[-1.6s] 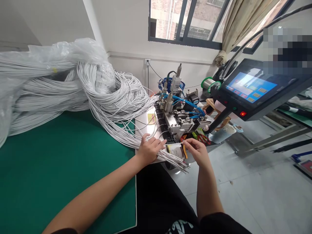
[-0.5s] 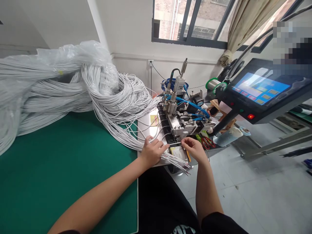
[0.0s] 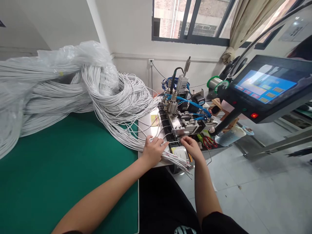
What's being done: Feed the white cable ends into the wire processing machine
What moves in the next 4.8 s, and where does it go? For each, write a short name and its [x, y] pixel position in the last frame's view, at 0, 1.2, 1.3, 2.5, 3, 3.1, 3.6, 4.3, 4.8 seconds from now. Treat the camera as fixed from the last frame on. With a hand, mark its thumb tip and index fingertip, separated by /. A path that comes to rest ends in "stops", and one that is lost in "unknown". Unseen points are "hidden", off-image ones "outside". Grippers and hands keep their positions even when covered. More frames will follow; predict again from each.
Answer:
white cable: hidden hidden hidden [177, 147] [176, 147] [176, 147] [174, 143] [172, 143] [170, 139]
left hand: [161, 150]/[168, 143] [161, 151]/[167, 144] [160, 151]/[168, 144] [165, 149]/[167, 150] [164, 150]/[165, 152] [163, 149]/[166, 151] [162, 149]/[169, 145] stops
right hand: [181, 140]/[182, 143] [191, 155]/[191, 158] [190, 159]/[189, 162] [188, 146]/[188, 149] [186, 142]/[184, 143] [186, 143]/[184, 143] [182, 141]/[183, 144] [180, 140]/[183, 145] [191, 150]/[191, 153]

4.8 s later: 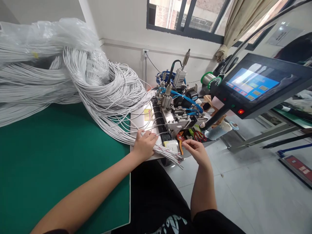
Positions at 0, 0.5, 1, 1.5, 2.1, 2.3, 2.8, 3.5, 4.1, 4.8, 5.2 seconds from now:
white cable: hidden [170, 151] [170, 143] [169, 138] [166, 136] [166, 136] [165, 136] hidden hidden hidden hidden
right hand: [183, 143]/[182, 146] [179, 153]/[178, 154] [179, 140]/[179, 142] [178, 133]/[178, 138] [174, 134]/[176, 138] [174, 134]/[176, 139] [174, 135]/[176, 140] [177, 143]/[177, 146] [175, 138]/[174, 142] [173, 136]/[174, 139] [175, 134]/[175, 137]

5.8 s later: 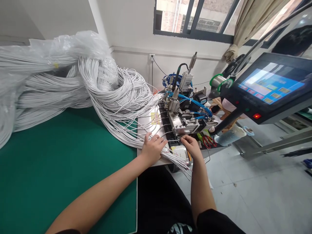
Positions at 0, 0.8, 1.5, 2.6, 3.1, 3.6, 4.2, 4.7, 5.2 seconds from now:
white cable: hidden hidden [170, 150] [173, 147] [177, 147] [174, 143] [173, 141] stops
left hand: [159, 149]/[167, 142] [159, 150]/[166, 142] [159, 147]/[167, 140] [161, 147]/[164, 149] [164, 149]/[168, 150] [162, 146]/[167, 144] [158, 147]/[166, 142] [159, 148]/[167, 142] [158, 148]/[164, 142]
right hand: [181, 139]/[183, 143] [184, 140]/[185, 145] [176, 154]/[176, 156] [184, 144]/[181, 146] [184, 145]/[182, 145] [182, 142]/[182, 144] [181, 139]/[183, 143] [180, 140]/[182, 143] [189, 143]/[188, 148]

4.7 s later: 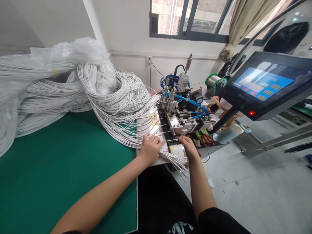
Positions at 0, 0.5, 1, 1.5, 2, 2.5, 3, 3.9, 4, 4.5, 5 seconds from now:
white cable: hidden hidden hidden hidden [165, 144] [170, 141] [176, 142] [171, 141] [171, 141] [171, 141] hidden
right hand: [179, 139]/[181, 143] [187, 141]/[187, 147] [193, 148]/[191, 151] [177, 149]/[176, 149] [170, 143]/[170, 146] [180, 138]/[180, 141] [182, 139]/[183, 142] [179, 138]/[181, 143] [180, 139]/[181, 144] [190, 160]/[189, 161] [188, 150]/[189, 155]

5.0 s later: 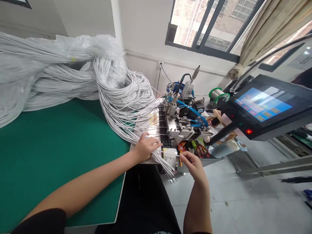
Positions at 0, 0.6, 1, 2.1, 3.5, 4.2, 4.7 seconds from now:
white cable: [170, 153] [169, 145] [166, 144] [165, 142] hidden hidden hidden
white cable: hidden hidden hidden hidden [168, 157] [171, 148] [169, 147]
right hand: [181, 155]/[181, 161] [178, 141]/[177, 145] [175, 142]/[176, 146] [179, 148]/[179, 152] [178, 160]/[179, 164] [181, 147]/[181, 149] [180, 143]/[179, 146]

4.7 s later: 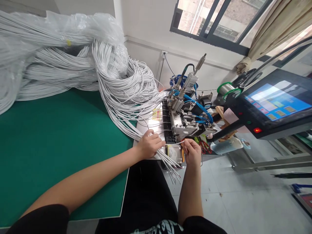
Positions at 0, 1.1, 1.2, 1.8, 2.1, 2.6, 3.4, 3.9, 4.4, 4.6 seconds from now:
white cable: [174, 144] [170, 139] [170, 138] [167, 130] hidden hidden hidden hidden hidden hidden
white cable: hidden hidden hidden hidden hidden [163, 145] [168, 142] [170, 143] [172, 143] [172, 141]
left hand: [161, 144]/[164, 144] [156, 143]/[163, 140] [155, 144]/[163, 140] [157, 143]/[164, 137] [161, 142]/[167, 138] [161, 143]/[166, 139] [160, 142]/[168, 137] [160, 141]/[163, 142] [158, 141]/[167, 142] [158, 141]/[167, 141]
right hand: [185, 140]/[184, 143] [178, 139]/[179, 143] [178, 139]/[179, 143] [185, 142]/[184, 147] [174, 147]/[174, 149] [164, 149]/[164, 149] [175, 144]/[174, 148] [179, 141]/[178, 144] stops

